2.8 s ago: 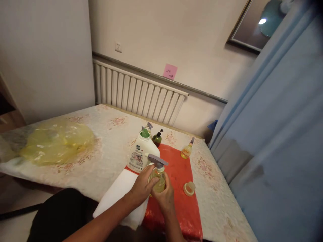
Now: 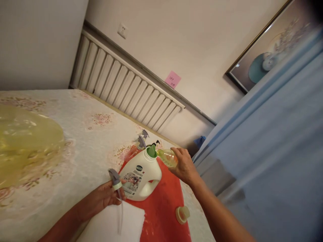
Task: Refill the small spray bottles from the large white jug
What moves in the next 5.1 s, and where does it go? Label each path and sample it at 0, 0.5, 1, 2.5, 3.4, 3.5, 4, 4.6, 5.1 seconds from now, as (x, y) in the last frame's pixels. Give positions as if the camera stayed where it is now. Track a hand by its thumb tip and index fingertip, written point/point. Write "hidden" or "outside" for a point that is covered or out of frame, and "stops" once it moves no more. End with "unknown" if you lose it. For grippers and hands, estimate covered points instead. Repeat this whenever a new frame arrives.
clear yellow spray bottle: (168, 158) (168, 156) (168, 154) (167, 151) (167, 150) (167, 151) (172, 164) (166, 224) (164, 233)
gray spray head with green collar: (115, 178) (115, 178) (115, 177) hidden (114, 177) (114, 178) (104, 192) (142, 180) (154, 183)
right hand: (173, 166)/(170, 149) (174, 163)/(170, 146) (176, 161)/(169, 145) (178, 156)/(169, 142) (177, 153)/(167, 141) (176, 153)/(168, 142) (174, 172)/(174, 156) (164, 230)/(167, 211) outside/(164, 223)

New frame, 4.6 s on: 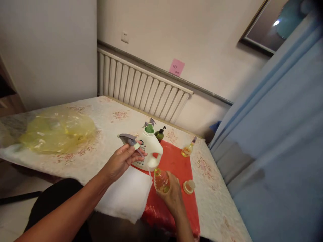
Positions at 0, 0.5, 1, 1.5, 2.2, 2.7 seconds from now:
clear yellow spray bottle: (161, 181) (159, 186) (156, 187) stops
gray spray head with green collar: (130, 141) (136, 142) (150, 159) (151, 164) stops
left hand: (136, 146)/(141, 143) (146, 150)/(149, 145) (160, 169)/(162, 166) (159, 175)/(162, 172) (161, 175)/(164, 173) (164, 177)/(163, 170)
right hand: (160, 184)/(163, 173) (157, 191)/(160, 180) (155, 196)/(158, 179) (155, 198)/(159, 179) stops

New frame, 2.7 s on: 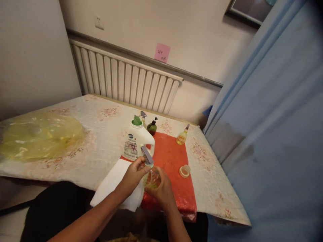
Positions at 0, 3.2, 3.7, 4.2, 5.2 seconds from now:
clear yellow spray bottle: (152, 178) (149, 129) stops
gray spray head with green collar: (147, 156) (151, 121) stops
clear yellow spray bottle: (182, 138) (181, 139) (182, 139) (188, 136) (150, 178)
gray spray head with pink collar: (187, 127) (187, 127) (186, 127) (196, 121) (149, 154)
right hand: (148, 187)/(152, 168) (175, 135)/(183, 136) (181, 135)/(184, 136) (184, 132)/(191, 132) (146, 184)/(149, 172)

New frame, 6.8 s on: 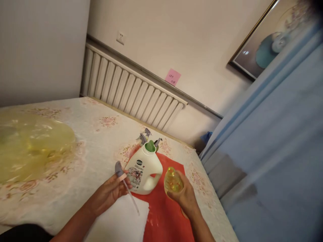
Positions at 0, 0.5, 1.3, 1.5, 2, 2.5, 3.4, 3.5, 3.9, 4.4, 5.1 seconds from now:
clear yellow spray bottle: (166, 183) (168, 153) (164, 150) (164, 150) (164, 149) (164, 147) (164, 146) (164, 146) (164, 146) (163, 146) (169, 156)
gray spray head with pink collar: (120, 171) (115, 175) (116, 175) (116, 174) (116, 174) (116, 174) (116, 174) (116, 174) (116, 174) (116, 174) (110, 182)
left hand: (123, 178)/(128, 173) (120, 180)/(124, 180) (120, 180)/(124, 179) (120, 180)/(125, 178) (120, 180)/(125, 178) (119, 180)/(124, 178) (119, 180)/(125, 178) (119, 180)/(124, 178) (119, 180)/(125, 178) (119, 180)/(125, 178) (115, 189)/(121, 185)

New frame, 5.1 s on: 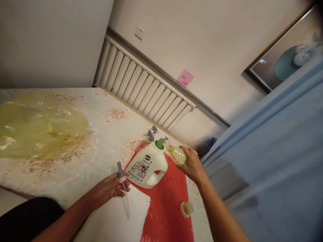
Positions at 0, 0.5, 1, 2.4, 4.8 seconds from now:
clear yellow spray bottle: (177, 155) (170, 208) (171, 215) (176, 225) (168, 156)
gray spray head with pink collar: (121, 171) (148, 167) (186, 195) (193, 207) (175, 147)
left hand: (125, 178)/(129, 176) (144, 167)/(144, 158) (169, 190)/(167, 179) (171, 204)/(173, 196) unknown
right hand: (179, 163)/(179, 147) (160, 207)/(162, 196) (159, 220)/(163, 196) (161, 230)/(164, 204) (161, 158)/(167, 153)

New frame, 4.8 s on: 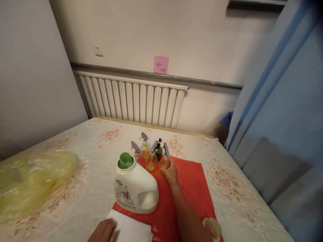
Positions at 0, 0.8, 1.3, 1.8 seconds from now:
right hand: (161, 167)/(167, 158) (167, 161)/(171, 157) (172, 227)/(172, 214) outside

